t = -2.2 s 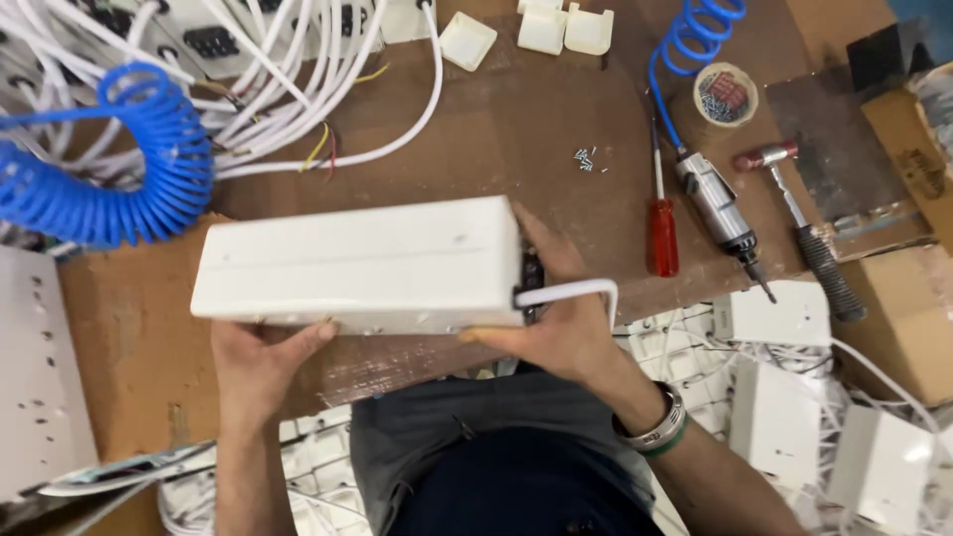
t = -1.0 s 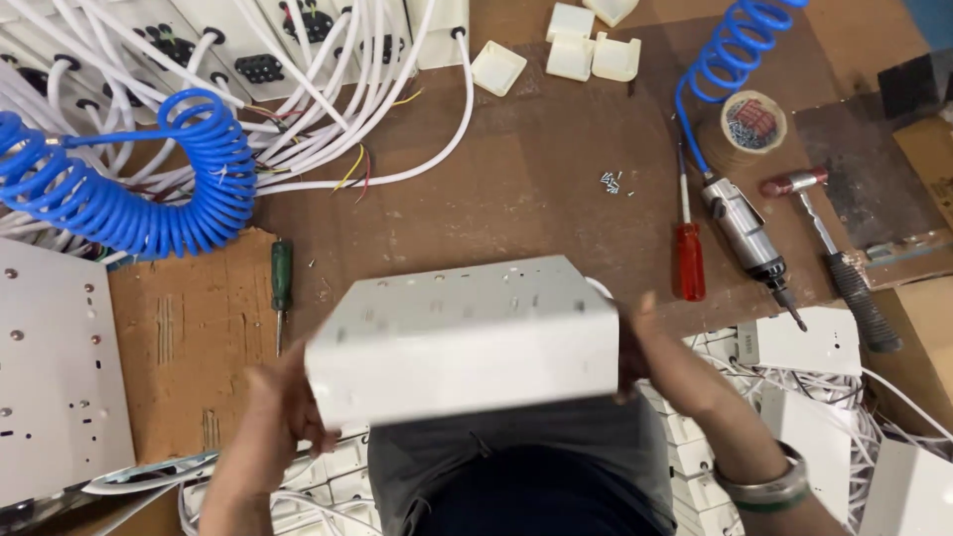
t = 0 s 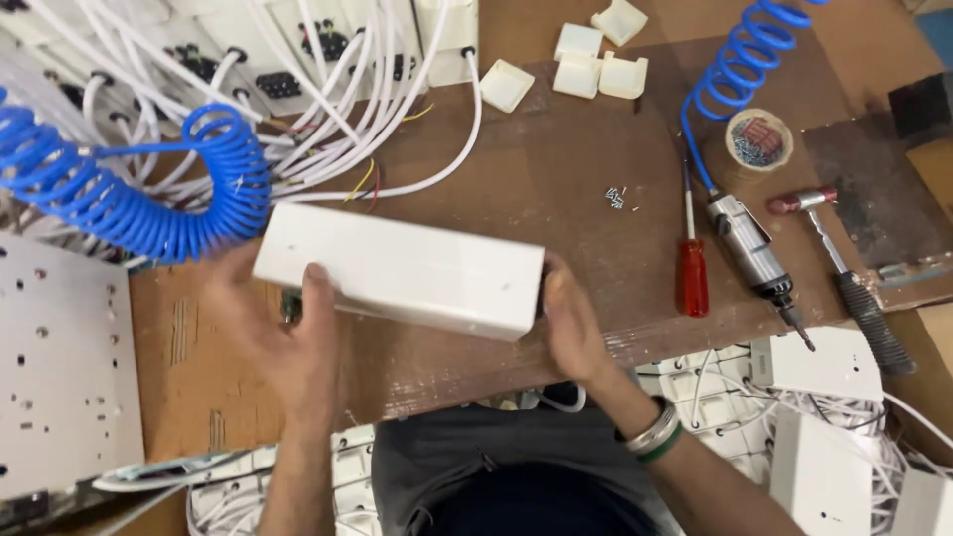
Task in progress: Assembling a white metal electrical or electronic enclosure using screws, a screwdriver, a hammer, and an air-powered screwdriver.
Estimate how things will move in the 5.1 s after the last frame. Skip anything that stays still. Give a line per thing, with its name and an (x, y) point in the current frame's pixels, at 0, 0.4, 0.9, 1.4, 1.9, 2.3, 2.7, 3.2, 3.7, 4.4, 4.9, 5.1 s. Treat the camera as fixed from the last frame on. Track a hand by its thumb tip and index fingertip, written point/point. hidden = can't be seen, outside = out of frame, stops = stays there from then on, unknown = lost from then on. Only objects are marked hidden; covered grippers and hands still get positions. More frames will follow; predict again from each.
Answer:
cream plastic terminal cover: (506, 86) (519, 73) (572, 179) (497, 372) (568, 454) (573, 457) (581, 444) (650, 347) (645, 271) (631, 261) (647, 276) (665, 279)
red-handled screwdriver: (691, 238) (691, 238) (691, 238) (691, 238) (691, 238) (691, 238) (691, 238) (691, 238) (716, 244) (741, 281) (738, 301) (740, 310)
small metal screw: (636, 208) hidden hidden hidden hidden hidden hidden (652, 278) (638, 250) (621, 215) (630, 230) (649, 233)
left hand: (307, 272)/(284, 250) (441, 236)/(437, 222) (450, 246)/(447, 221) (451, 358)/(449, 296) (569, 400)/(578, 414) (585, 408)/(589, 423) (611, 385)/(606, 355) (648, 282)/(648, 267) (624, 211)/(629, 221) (603, 205)/(612, 218) (620, 219)/(624, 228) (637, 224)/(642, 223)
right hand: (561, 275)/(532, 250) (528, 115)/(527, 79) (597, 212)/(588, 202) (661, 218)/(661, 198) (652, 229)/(660, 221) (649, 233)/(658, 237) (630, 288)/(635, 272) (669, 281)/(683, 263) (724, 296)/(729, 262) (774, 321)/(775, 281) (776, 324)/(763, 315) (791, 320)/(765, 342)

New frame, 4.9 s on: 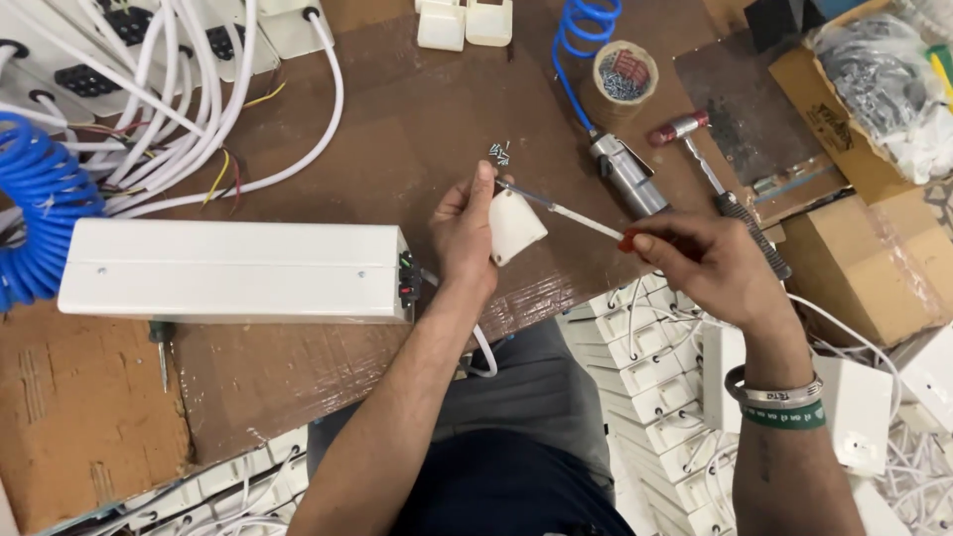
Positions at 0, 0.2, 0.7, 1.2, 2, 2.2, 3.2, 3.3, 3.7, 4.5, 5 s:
white metal enclosure with cable: (235, 271) (235, 271) (235, 271) (235, 271) (142, 233) (138, 235) (141, 229) (143, 233) (130, 224) (131, 234) (128, 236)
cream plastic terminal cover: (514, 226) (529, 226) (541, 246) (472, 247) (426, 240) (392, 248) (335, 230) (336, 235) (334, 230) (330, 241) (325, 243)
red-handled screwdriver: (608, 232) (616, 240) (572, 172) (469, 146) (400, 139) (344, 135) (485, 246) (483, 237) (473, 214) (433, 199) (414, 194)
small metal screw: (497, 182) (515, 181) (505, 50) hidden hidden hidden (371, 218) (364, 210) (368, 209) (341, 214) (336, 215)
left hand: (484, 172)/(493, 181) (500, 174)/(508, 173) (513, 205)/(498, 180) (445, 297)/(469, 180) (287, 301)/(285, 159) (339, 311)/(351, 177) (324, 273)/(320, 195) (324, 274)/(324, 197) (320, 271)/(322, 197) (329, 284)/(325, 211) (322, 284)/(327, 179)
right hand: (641, 248)/(631, 242) (655, 241)/(639, 266) (559, 250)/(575, 228) (494, 247)/(501, 217) (458, 242)/(451, 206) (431, 247)/(420, 213) (542, 297)/(535, 257) (542, 291)/(536, 252) (546, 269)/(538, 227) (520, 243)/(509, 204) (502, 236)/(490, 200)

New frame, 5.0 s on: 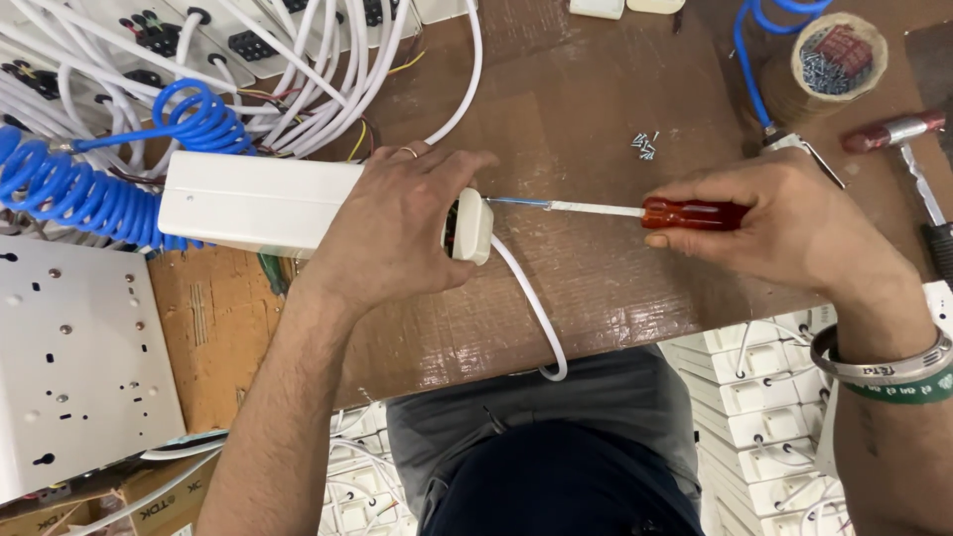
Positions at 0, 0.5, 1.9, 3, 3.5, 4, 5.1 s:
right hand: (662, 244)/(656, 202) (660, 242)/(662, 198) (646, 228)/(658, 219) (642, 224)/(660, 204) (658, 221)/(662, 204) (645, 213)/(655, 190) (647, 223)/(646, 218)

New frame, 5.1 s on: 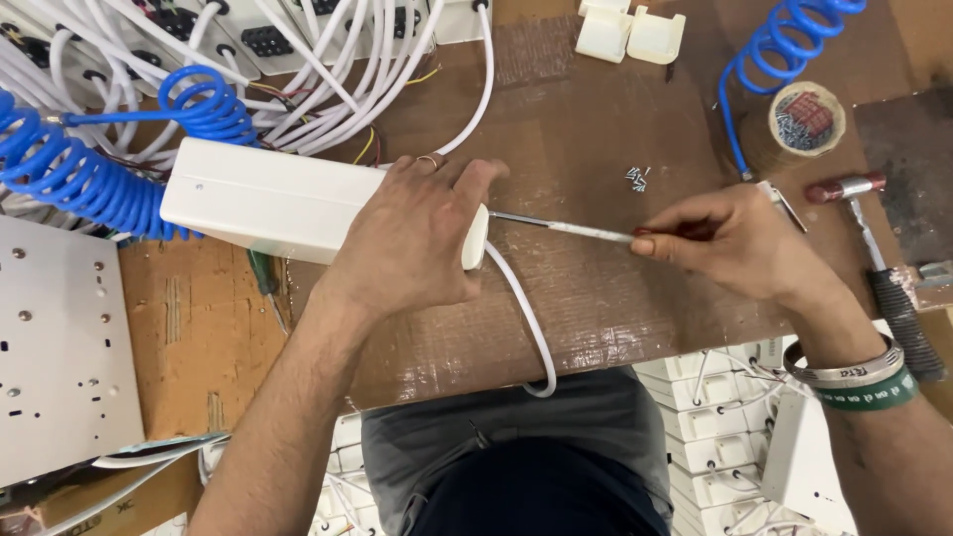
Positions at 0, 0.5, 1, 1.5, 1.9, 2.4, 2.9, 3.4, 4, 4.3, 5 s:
white metal enclosure with cable: (320, 205) (318, 205) (316, 204) (311, 203) (305, 203) (300, 203) (308, 203) (306, 211) stops
cream plastic terminal cover: (475, 238) (475, 237) (474, 234) (473, 234) (469, 232) (466, 219) (473, 212) (461, 233) stops
red-handled screwdriver: (608, 234) (609, 228) (612, 237) (610, 239) (689, 196) (660, 127) (646, 125) (623, 250) (577, 301) (617, 331) (605, 331)
small metal screw: hidden hidden hidden hidden hidden hidden hidden (540, 294) (513, 289) (511, 280) (506, 281)
left hand: (469, 279)/(487, 175) (466, 287)/(491, 173) (468, 285)/(490, 178) (464, 286)/(491, 177) (492, 292)/(493, 170) (499, 248)/(484, 176) (503, 226)/(483, 169) (552, 319)/(546, 288) (505, 288)/(510, 282) (491, 285)/(498, 280) (495, 280)/(500, 271)
right hand: (644, 255)/(643, 250) (651, 253)/(641, 240) (642, 250)/(646, 249) (640, 240)/(647, 269) (706, 242)/(720, 226) (662, 169)/(678, 170) (657, 173)/(668, 162) (553, 295)/(545, 275) (586, 347)/(592, 312) (654, 381)/(639, 340) (635, 367)/(618, 329)

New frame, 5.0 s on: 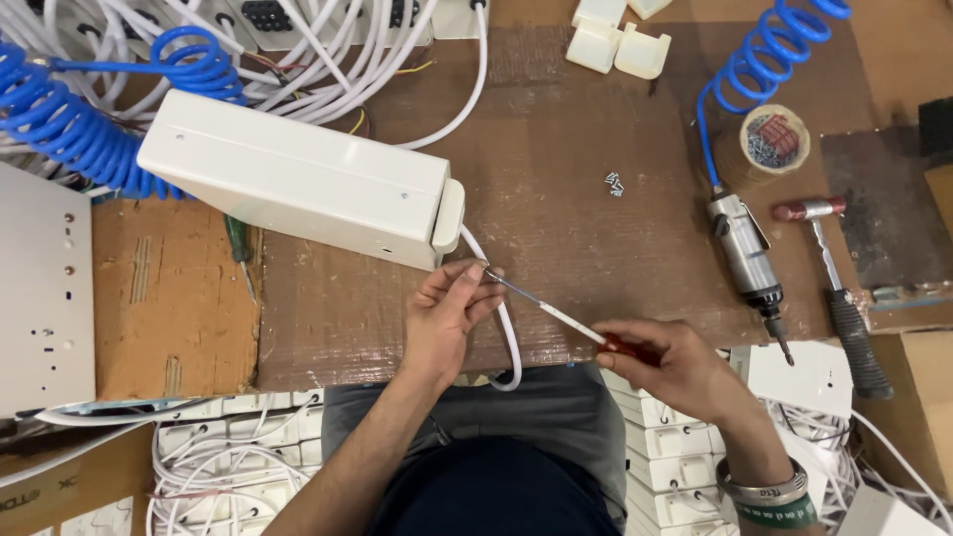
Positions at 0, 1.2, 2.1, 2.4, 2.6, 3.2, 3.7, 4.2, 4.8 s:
white metal enclosure with cable: (295, 180) (294, 170) (300, 169) (301, 167) (301, 169) (300, 170) (298, 173) (285, 173) (313, 199)
cream plastic terminal cover: (448, 216) (460, 197) (462, 197) (463, 195) (463, 195) (462, 196) (462, 201) (452, 207) (447, 232)
red-handled screwdriver: (581, 328) (575, 282) (576, 276) (570, 273) (566, 271) (571, 255) (566, 254) (559, 267) (555, 286)
small metal screw: (487, 271) (474, 243) (475, 237) (469, 236) (469, 234) (470, 236) (469, 240) (460, 244) (455, 261)
left hand: (476, 269)/(482, 261) (434, 232)/(456, 175) (434, 234)/(464, 171) (436, 235)/(466, 170) (434, 234)/(469, 165) (434, 234)/(458, 173) (429, 239)/(461, 183) (435, 250)/(468, 173) (235, 85)/(233, 103)
right hand: (608, 363)/(593, 326) (613, 322)/(605, 287) (614, 313)/(605, 278) (605, 310)/(598, 277) (603, 309)/(593, 274) (609, 289)/(595, 251) (607, 281)/(588, 246) (600, 294)/(595, 277) (588, 304)/(584, 283)

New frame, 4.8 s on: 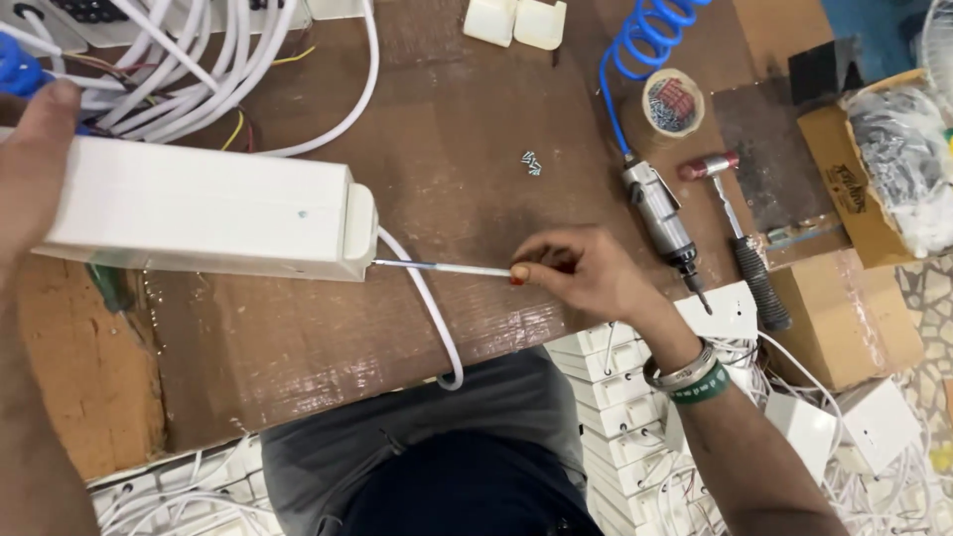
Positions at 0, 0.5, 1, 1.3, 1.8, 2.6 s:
cream plastic terminal cover: (362, 225) (376, 218) (379, 214) (379, 214) (380, 211) (370, 206)
left hand: (44, 82)/(49, 105) (54, 89)/(9, 109) (51, 82)/(6, 103) (48, 81)/(3, 102) (40, 81)/outside (27, 82)/outside
right hand: (520, 284)/(512, 264) (529, 279)/(533, 285) (531, 277)/(533, 274) (526, 265)/(529, 289) (527, 270)/(530, 284) (521, 289)/(518, 274)

